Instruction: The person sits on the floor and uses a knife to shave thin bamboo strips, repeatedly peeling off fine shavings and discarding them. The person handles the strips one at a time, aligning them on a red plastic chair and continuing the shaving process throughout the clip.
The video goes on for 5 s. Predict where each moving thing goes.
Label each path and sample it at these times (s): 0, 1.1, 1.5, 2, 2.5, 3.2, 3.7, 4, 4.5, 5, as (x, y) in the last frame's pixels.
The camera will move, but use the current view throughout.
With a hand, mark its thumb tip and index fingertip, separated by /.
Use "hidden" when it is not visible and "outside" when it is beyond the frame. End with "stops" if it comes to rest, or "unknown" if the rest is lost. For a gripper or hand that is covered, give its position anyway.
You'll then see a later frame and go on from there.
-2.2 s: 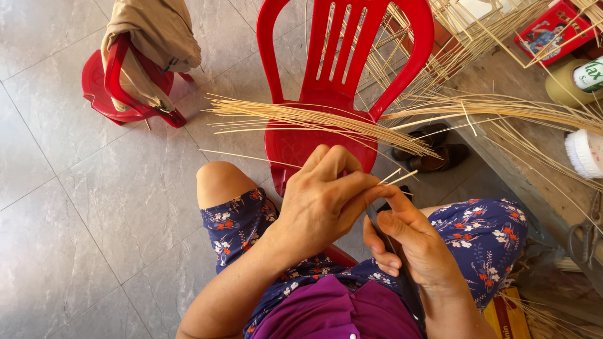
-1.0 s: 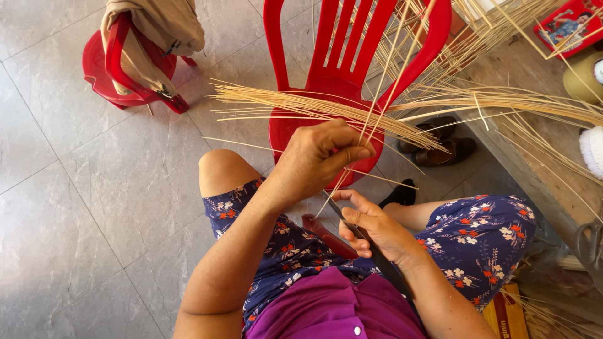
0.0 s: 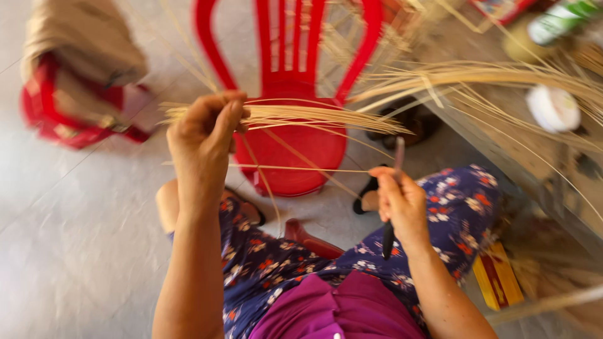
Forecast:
black-handled knife: (394, 196) (551, 233) (442, 207) (526, 192) (397, 228) (400, 243) (399, 244) (398, 245) (394, 242) (404, 243)
thin bamboo strip: (236, 127) (222, 140) (347, 177) (452, 200) (380, 206) (380, 197) (378, 199) (378, 200) (373, 199) (374, 206)
fine bamboo shaving: (297, 155) (531, 154) hidden hidden hidden hidden hidden hidden hidden hidden
left hand: (234, 103)/(240, 97) (131, 114)/(132, 100) (244, 155)/(250, 149) (333, 211)/(344, 242) (399, 203)/(402, 172) (380, 207)/(382, 186) (378, 211)/(380, 187) (375, 209)/(381, 191) (366, 209)/(376, 189) (370, 216)/(378, 200)
right hand: (384, 177)/(373, 176) (578, 186)/(560, 187) (445, 186)/(429, 174) (524, 171)/(514, 166) (371, 229)/(366, 224) (414, 226)/(390, 185) (413, 228)/(389, 190) (410, 226)/(388, 191) (403, 218)/(383, 190) (412, 218)/(392, 187)

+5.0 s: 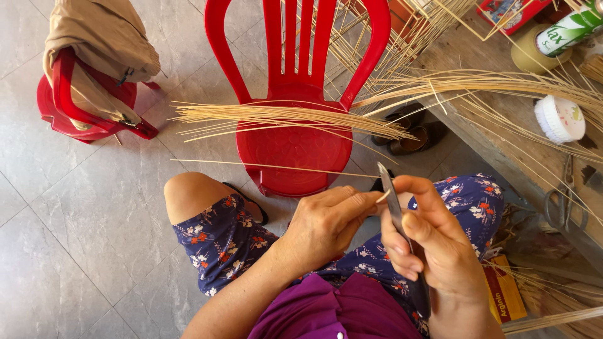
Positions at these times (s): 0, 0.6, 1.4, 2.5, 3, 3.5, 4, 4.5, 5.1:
black-handled knife: (403, 239) (390, 255) (360, 243) (353, 196) (387, 195) (433, 201) (465, 205) (328, 175) (325, 173)
thin bamboo strip: (375, 202) (358, 196) (268, 117) (186, 102) (198, 77) (208, 56) (269, 114) (279, 121) (293, 146)
fine bamboo shaving: hidden hidden hidden (288, 171) (297, 139) hidden hidden hidden hidden
left hand: (371, 212)/(379, 197) (369, 196)/(372, 173) (211, 58)/(230, 79) (111, 47)/(137, 48) unknown
right hand: (412, 214)/(393, 184) (380, 203)/(362, 190) (328, 213)/(324, 208) (327, 193)/(325, 185) (364, 195)/(363, 196) (558, 189)/(557, 187) (445, 196)/(438, 187) (318, 178)/(320, 163) (314, 170)/(320, 168)

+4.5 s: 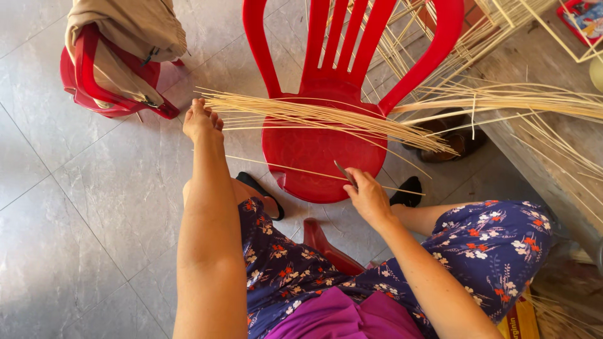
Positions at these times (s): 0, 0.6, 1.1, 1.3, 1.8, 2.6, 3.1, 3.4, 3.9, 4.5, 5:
black-handled knife: (356, 185) (352, 181) (363, 183) (374, 198) (435, 207) outside outside outside (431, 284) outside outside
thin bamboo strip: (306, 115) (318, 145) (325, 165) stops
long bamboo strip: (309, 172) (315, 171) (301, 160) (281, 169) (340, 145) outside outside outside outside outside outside
left hand: (194, 97)/(200, 100) (224, 94)/(224, 89) (242, 130)/(245, 119) (233, 139)/(242, 127) (197, 176)/(137, 160) (520, 326)/(554, 325) outside (496, 304)/(523, 281) (459, 311)/(458, 291) (434, 291)/(442, 285) (444, 309)/(453, 303)
right hand: (345, 186)/(349, 170) (341, 176)/(347, 174) (353, 180)/(353, 179) (361, 196)/(361, 193) (415, 199)/(412, 193) outside outside outside/(523, 303) (435, 296)/(426, 264) outside/(478, 292) outside/(459, 302)

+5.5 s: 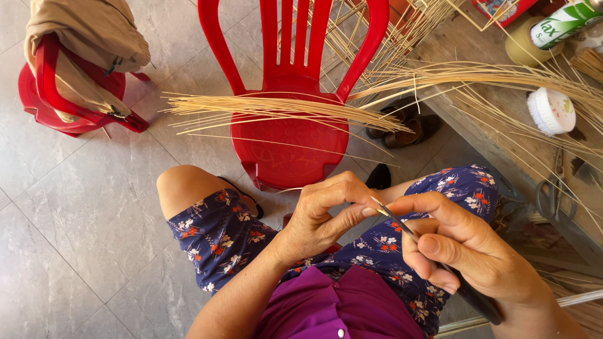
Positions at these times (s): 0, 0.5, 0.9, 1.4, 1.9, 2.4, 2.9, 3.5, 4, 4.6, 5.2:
black-handled knife: (435, 261) (437, 261) (434, 258) (425, 250) (418, 243) (410, 253) (389, 224) (373, 234) (362, 233) (384, 240) (361, 183)
long bamboo strip: (358, 202) (357, 200) (355, 198) (356, 202) (360, 199) (358, 200) (366, 165) (338, 150) (286, 89) (176, 73) (180, 102)
split bamboo sliver: hidden hidden hidden hidden hidden hidden hidden hidden hidden (267, 123) (234, 99)
left hand: (372, 212)/(374, 205) (375, 213)/(377, 208) (374, 211)/(373, 207) (381, 210)/(378, 206) (385, 203)/(382, 197) (394, 203)/(382, 189) (367, 197)/(368, 134) (352, 137)/(357, 129) (275, 63)/(283, 61) (158, 34)/(166, 38) (155, 53)/(155, 37)
right hand: (427, 237)/(388, 213) (430, 237)/(391, 216) (427, 232)/(392, 215) (418, 223)/(395, 207) (412, 212)/(388, 199) (369, 207)/(356, 202) (359, 186)/(349, 177) (334, 199)/(330, 197) (332, 206)/(328, 203) (349, 208)/(347, 206) (337, 170)/(338, 155)

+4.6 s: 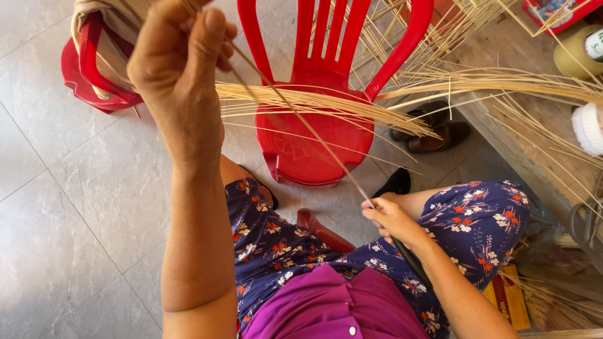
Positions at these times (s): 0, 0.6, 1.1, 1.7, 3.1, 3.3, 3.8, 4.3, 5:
black-handled knife: (399, 245) (387, 185) (368, 127) (338, 135) (391, 225) (391, 226) (390, 225) (389, 223) (387, 218)
thin bamboo strip: (311, 138) (311, 138) (311, 138) (292, 123) hidden hidden hidden hidden hidden
long bamboo strip: (221, 57) (220, 86) (141, 116) (175, 119) (365, 171) (367, 172) (366, 174) (367, 171) (367, 169)
split bamboo sliver: (297, 115) (271, 88) (285, 95) hidden hidden hidden hidden hidden hidden
left hand: (210, 15)/(215, 20) (202, 34)/(203, 18) (105, 82)/(89, 62) (183, 111)/(175, 91) (368, 180)/(372, 154) (367, 182)/(371, 156) (367, 183)/(373, 154) (360, 179)/(374, 150) (360, 175)/(370, 151)
right hand: (366, 209)/(364, 207) (363, 170)/(365, 155) (358, 132)/(364, 128) (335, 141)/(342, 139) (397, 204)/(375, 158) (398, 201)/(374, 163) (395, 202)/(375, 165) (395, 196)/(375, 165) (394, 193)/(376, 158)

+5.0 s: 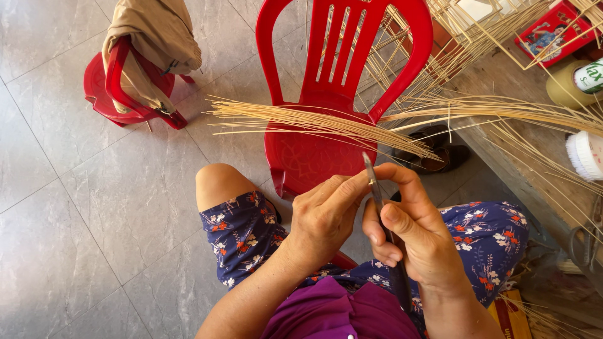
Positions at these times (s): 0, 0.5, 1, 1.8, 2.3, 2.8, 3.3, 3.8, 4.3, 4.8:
black-handled knife: (387, 231) (389, 231) (385, 239) (363, 244) (381, 227) (365, 253) (384, 214) (601, 283) (488, 243) (476, 225)
long bamboo strip: (368, 184) (370, 183) (359, 163) (326, 134) (357, 150) (316, 105) (360, 121) (315, 153) (323, 160) (328, 169)
fine bamboo shaving: hidden hidden hidden hidden hidden hidden (360, 108) outside hidden hidden
left hand: (361, 190)/(371, 167) (367, 192)/(370, 177) (364, 164)/(361, 156) (317, 82)/(320, 68) (356, 165)/(358, 162) (316, 85)/(323, 77) (367, 133)/(370, 123) (257, 91)/(262, 87) (255, 123)/(258, 121) (247, 131)/(250, 128)
right hand: (393, 207)/(376, 174) (392, 201)/(371, 179) (373, 198)/(356, 184) (336, 212)/(328, 205) (358, 187)/(351, 180) (338, 218)/(332, 214) (367, 183)/(362, 183) outside (493, 226)/(481, 210) (455, 205)/(455, 196)

